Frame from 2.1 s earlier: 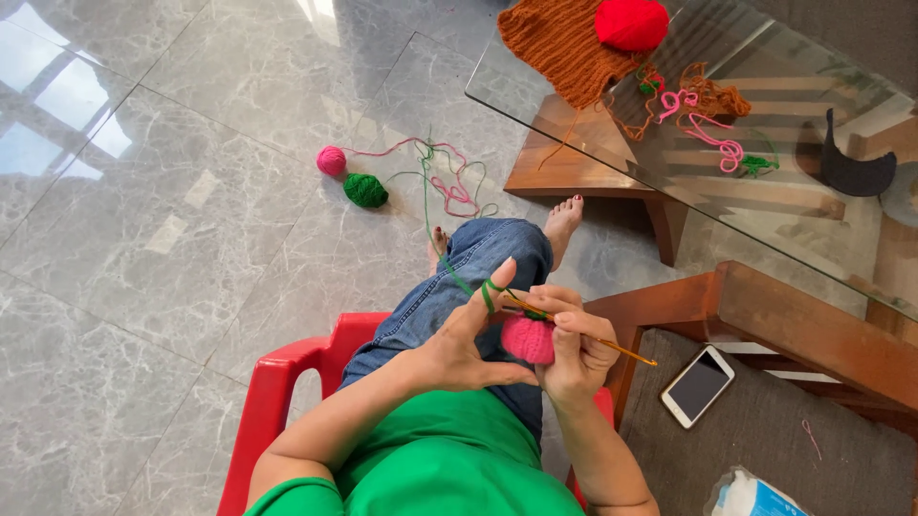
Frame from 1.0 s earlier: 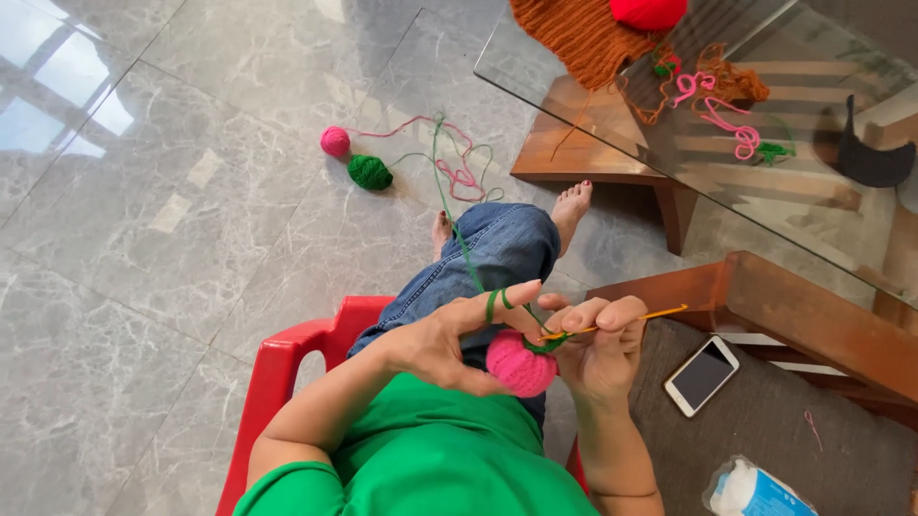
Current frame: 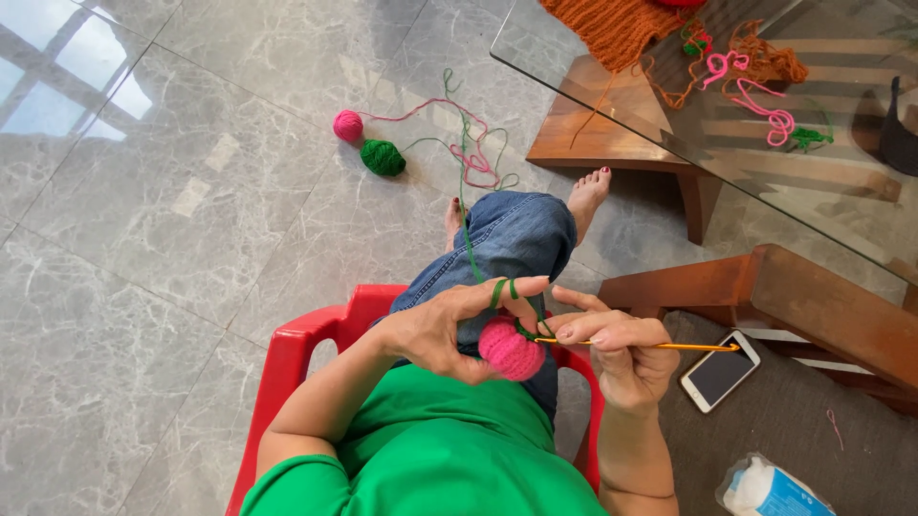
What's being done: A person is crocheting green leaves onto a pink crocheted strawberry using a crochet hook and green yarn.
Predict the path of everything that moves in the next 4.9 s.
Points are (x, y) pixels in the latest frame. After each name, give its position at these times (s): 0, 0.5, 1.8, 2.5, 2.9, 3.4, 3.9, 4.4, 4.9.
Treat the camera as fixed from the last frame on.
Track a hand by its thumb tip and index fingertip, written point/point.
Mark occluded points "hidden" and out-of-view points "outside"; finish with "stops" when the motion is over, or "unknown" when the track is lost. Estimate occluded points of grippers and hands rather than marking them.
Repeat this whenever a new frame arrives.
pink crocheted strawberry with green leaves: (512, 348) (522, 334) (512, 356) (513, 355) (538, 349) (539, 357) (536, 366) (534, 372) (513, 367)
orange crochet hook: (637, 344) (595, 387) (642, 381) (630, 337) (604, 338) (614, 342) (615, 353) (601, 357) (650, 365)
left hand: (509, 376)/(543, 283) (521, 367)/(531, 269) (503, 385)/(540, 295) (501, 384)/(531, 322) (526, 385)/(547, 288) (530, 393)/(493, 230) (526, 409)/(484, 234) (515, 407)/(520, 231) (500, 410)/(503, 224)
right hand: (611, 346)/(602, 344) (574, 382)/(560, 369) (622, 370)/(621, 364) (628, 336)/(614, 331) (576, 330)/(572, 327) (595, 338)/(592, 330) (593, 352)/(585, 347) (586, 361)/(585, 356) (633, 366)/(623, 354)

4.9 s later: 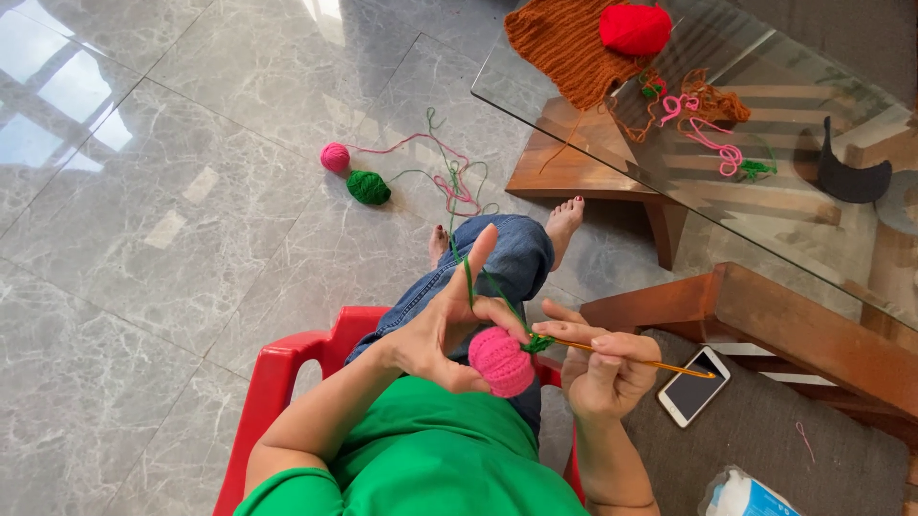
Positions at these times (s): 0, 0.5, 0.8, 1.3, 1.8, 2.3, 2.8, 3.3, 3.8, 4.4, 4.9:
pink crocheted strawberry with green leaves: (502, 361) (495, 369) (497, 366) (524, 357) (527, 355) (512, 368) (505, 366) (487, 358) (474, 354) (470, 344) (476, 340)
orange crochet hook: (625, 357) (619, 341) (604, 329) (591, 342) (574, 359) (580, 344) (599, 334) (619, 353) (616, 346) (614, 349) (615, 330)
left hand: (491, 402)/(490, 231) (483, 394)/(514, 252) (480, 404)/(515, 251) (518, 394)/(496, 247) (530, 389)/(501, 240) (501, 405)/(500, 241) (497, 402)/(498, 242) (470, 398)/(502, 255) (445, 368)/(519, 278) (439, 342)/(520, 283) (451, 354)/(507, 295)
right hand: (611, 359)/(601, 349) (616, 343)/(601, 338) (615, 332)/(600, 332) (579, 343)/(578, 336) (554, 350)/(552, 352) (570, 356)/(563, 344) (595, 339)/(583, 333) (609, 359)/(600, 351) (619, 352)/(600, 349) (612, 355)/(600, 350) (615, 333)/(604, 329)

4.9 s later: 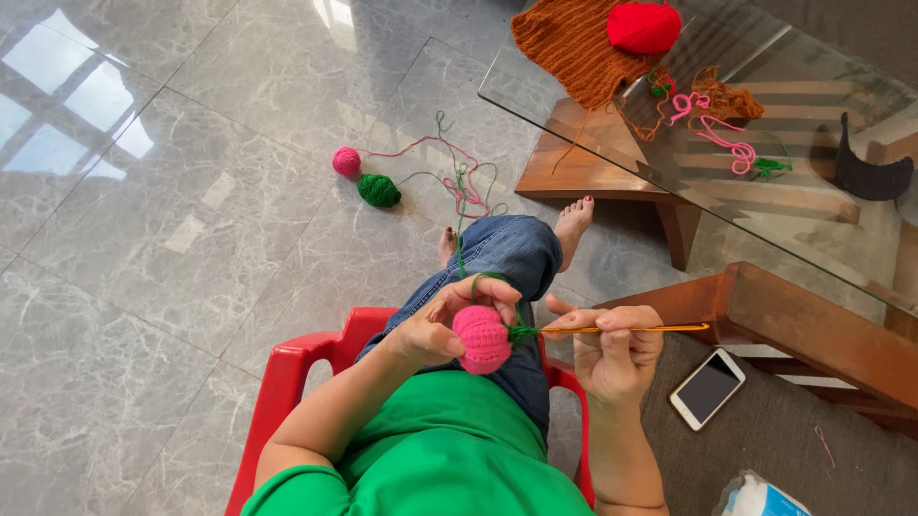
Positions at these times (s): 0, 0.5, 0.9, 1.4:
pink crocheted strawberry with green leaves: (482, 340) (526, 339) (556, 323) (559, 335)
orange crochet hook: (621, 330) (567, 322) (589, 297) (572, 299)
left hand: (457, 353)/(513, 295) (530, 375)/(509, 263) (554, 354)/(554, 309) (531, 364)/(552, 350)
right hand: (622, 333)/(611, 328) (565, 327)/(553, 325) (596, 297)/(578, 290) (584, 298)/(567, 297)

